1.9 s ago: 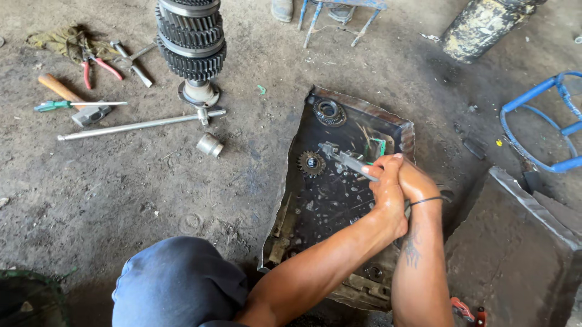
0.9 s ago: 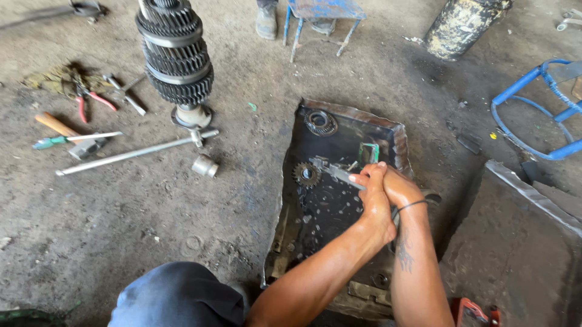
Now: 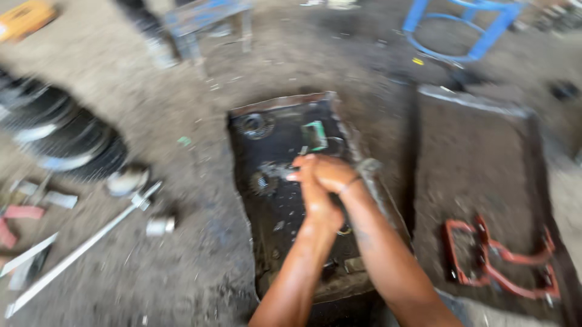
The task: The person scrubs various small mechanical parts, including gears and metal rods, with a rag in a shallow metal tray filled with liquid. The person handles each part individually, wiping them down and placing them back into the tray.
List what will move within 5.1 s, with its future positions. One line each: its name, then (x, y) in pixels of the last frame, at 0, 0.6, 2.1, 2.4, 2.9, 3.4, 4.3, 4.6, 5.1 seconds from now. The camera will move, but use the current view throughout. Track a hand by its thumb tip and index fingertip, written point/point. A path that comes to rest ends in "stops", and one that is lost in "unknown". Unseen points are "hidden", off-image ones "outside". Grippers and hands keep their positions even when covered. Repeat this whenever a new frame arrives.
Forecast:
metal shift rod with fork: (289, 173) (356, 173) (388, 158) (451, 168) (533, 196) (537, 170) (458, 193) stops
black wet rag: hidden hidden (343, 204) (343, 204) (343, 204) (343, 204) (343, 204) (339, 213) (326, 211)
left hand: (309, 167)/(321, 158) (304, 166)/(320, 161) (324, 203)/(320, 186) (376, 211)/(378, 187) (332, 210)/(328, 196) (319, 219)/(316, 207) (284, 193)/(272, 188) (269, 185)/(262, 185) (261, 186)/(261, 186)
right hand: (288, 178)/(292, 171) (292, 178)/(294, 174) (344, 163)/(315, 135) (404, 204)/(398, 191) (515, 222)/(522, 225) (507, 181)/(524, 185) (344, 216)/(346, 195) (332, 221)/(340, 208) (326, 226)/(323, 209)

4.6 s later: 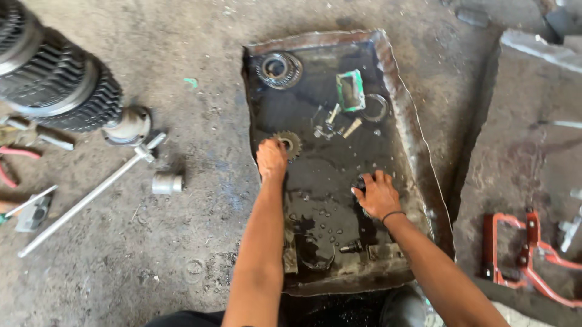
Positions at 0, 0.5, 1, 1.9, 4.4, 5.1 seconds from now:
black wet rag: (366, 188) (352, 187) (343, 181) (349, 181) hidden hidden
toothed synchronizer ring: (316, 253) (316, 253) (316, 253) (317, 248) hidden (321, 176)
left hand: (286, 142)/(278, 141) (277, 142)/(276, 141) (282, 144)/(280, 137) (325, 268)/(324, 228) unknown
right hand: (353, 190)/(363, 176) (346, 197)/(345, 178) (341, 192)/(340, 172) (344, 186)/(337, 174) (293, 166)/(294, 157) (303, 166)/(308, 158)

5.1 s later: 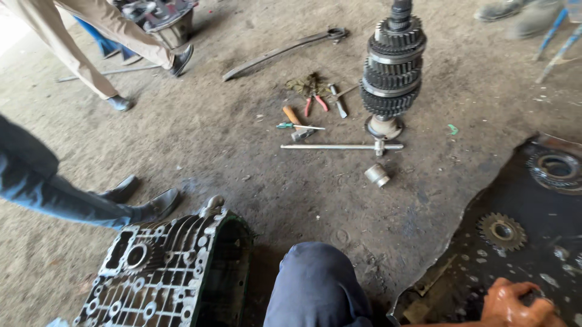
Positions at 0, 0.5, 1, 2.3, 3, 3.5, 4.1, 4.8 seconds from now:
black wet rag: hidden (525, 319) (535, 302) (529, 314) (509, 296) (567, 321) (541, 294) (537, 319)
toothed synchronizer ring: (527, 298) (508, 281) (505, 291) (502, 300) (504, 280) (520, 302) (536, 292) (516, 293)
left hand: (560, 312)/(554, 300) (533, 283)/(524, 270) (522, 263)/(525, 266) (516, 268)/(517, 285) (521, 249)/(530, 262) (533, 261)/(548, 284) (540, 257)/(540, 272) (535, 255)/(555, 292)
right hand: (499, 273)/(511, 273) (539, 294)/(558, 301) (539, 281)/(550, 289) (546, 303)/(569, 285) (505, 299)/(504, 284) (560, 319)/(569, 310) (545, 281)/(545, 274) outside/(537, 295)

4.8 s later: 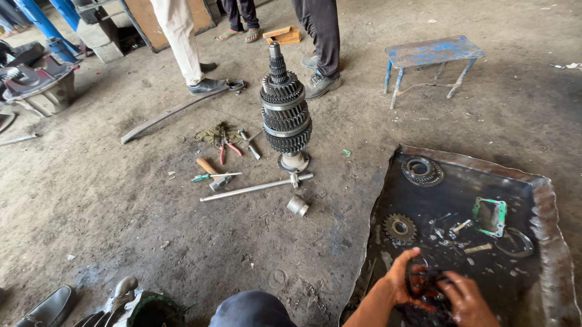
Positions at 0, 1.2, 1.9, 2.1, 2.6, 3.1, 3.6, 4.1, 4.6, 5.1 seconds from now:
black wet rag: (438, 292) (430, 279) (442, 300) (439, 288) (438, 298) (448, 294) (443, 292) (429, 271) (440, 261) (443, 289)
toothed synchronizer ring: (417, 277) (425, 279) (427, 284) (424, 277) (416, 286) (409, 285) (405, 283) (418, 283) (428, 286) (417, 276)
left hand: (419, 241)/(440, 266) (425, 257)/(430, 262) (435, 272)/(439, 261) (433, 269)/(436, 262) (415, 252)/(427, 264) (407, 253)/(414, 265) (402, 251)/(411, 265) (417, 252)/(439, 265) (418, 254)/(436, 267) (411, 253)/(417, 259)
right hand: (445, 298)/(432, 273) (423, 271)/(431, 280) (439, 280)/(438, 292) (440, 273)/(435, 280) (441, 289)/(440, 275) (444, 278)/(455, 261) (449, 275)/(449, 276) (424, 265)/(413, 254) (432, 248)/(440, 259) (447, 287)/(461, 266)

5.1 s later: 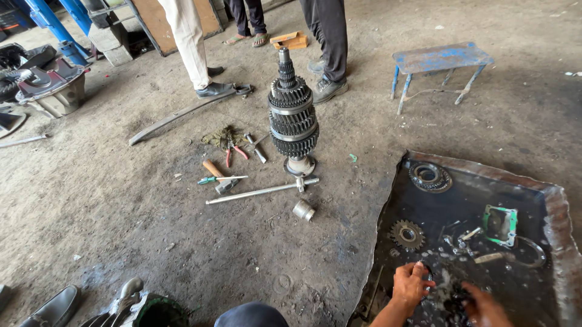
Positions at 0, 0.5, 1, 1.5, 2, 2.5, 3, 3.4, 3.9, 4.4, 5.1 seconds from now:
black wet rag: (452, 298) (457, 301) (446, 270) (461, 262) (439, 282) (431, 293) (438, 288) (444, 312) (482, 307) (455, 312) (432, 292)
toothed synchronizer ring: (426, 283) (425, 285) (432, 280) (428, 285) (424, 291) (420, 297) (417, 293) (415, 290) (412, 286) (410, 290) (421, 296)
left hand: (420, 259)/(426, 266) (418, 266)/(419, 262) (450, 292)/(433, 277) (437, 253)/(448, 259) (418, 245)/(444, 260) (417, 251)/(439, 269) (430, 261)/(438, 281) (432, 270)/(438, 273) (393, 257)/(418, 265) (395, 260)/(416, 266) (430, 264)/(447, 278)
right hand: (456, 296)/(471, 274) (466, 282)/(460, 284) (439, 268)/(448, 258) (454, 256)/(465, 256) (425, 265)/(432, 266) (431, 296)/(423, 275) (429, 287)/(444, 280) (438, 286)/(442, 316) (470, 310)/(483, 294) (450, 294)/(447, 294) (436, 260)/(446, 274)

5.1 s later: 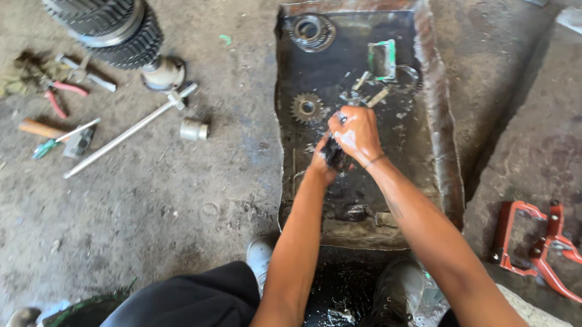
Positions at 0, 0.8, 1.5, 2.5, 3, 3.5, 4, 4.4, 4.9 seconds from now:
black wet rag: (337, 150) (368, 151) (390, 152) (390, 152) (390, 152) (377, 148) (370, 143) (375, 146) (359, 155)
toothed synchronizer ring: (331, 156) (342, 150) (380, 97) (550, 163) (512, 173) stops
short flat metal bar: hidden hidden hidden hidden hidden (299, 212) (308, 195) (317, 179) (328, 159)
left hand: (332, 124)/(348, 129) (337, 130)/(341, 140) (307, 129)/(318, 136) (298, 140)/(308, 143) (314, 135)/(315, 140) (312, 141)/(307, 138) (302, 180)/(290, 158) (301, 181)/(296, 162) (319, 139)/(320, 135)
right hand: (335, 118)/(346, 126) (354, 141)/(349, 132) (400, 98)/(392, 84) (510, 153)/(532, 153) (470, 127)/(477, 122) (387, 151)/(389, 127) (360, 156)/(367, 141) (362, 158)/(367, 143) (354, 143)/(354, 140)

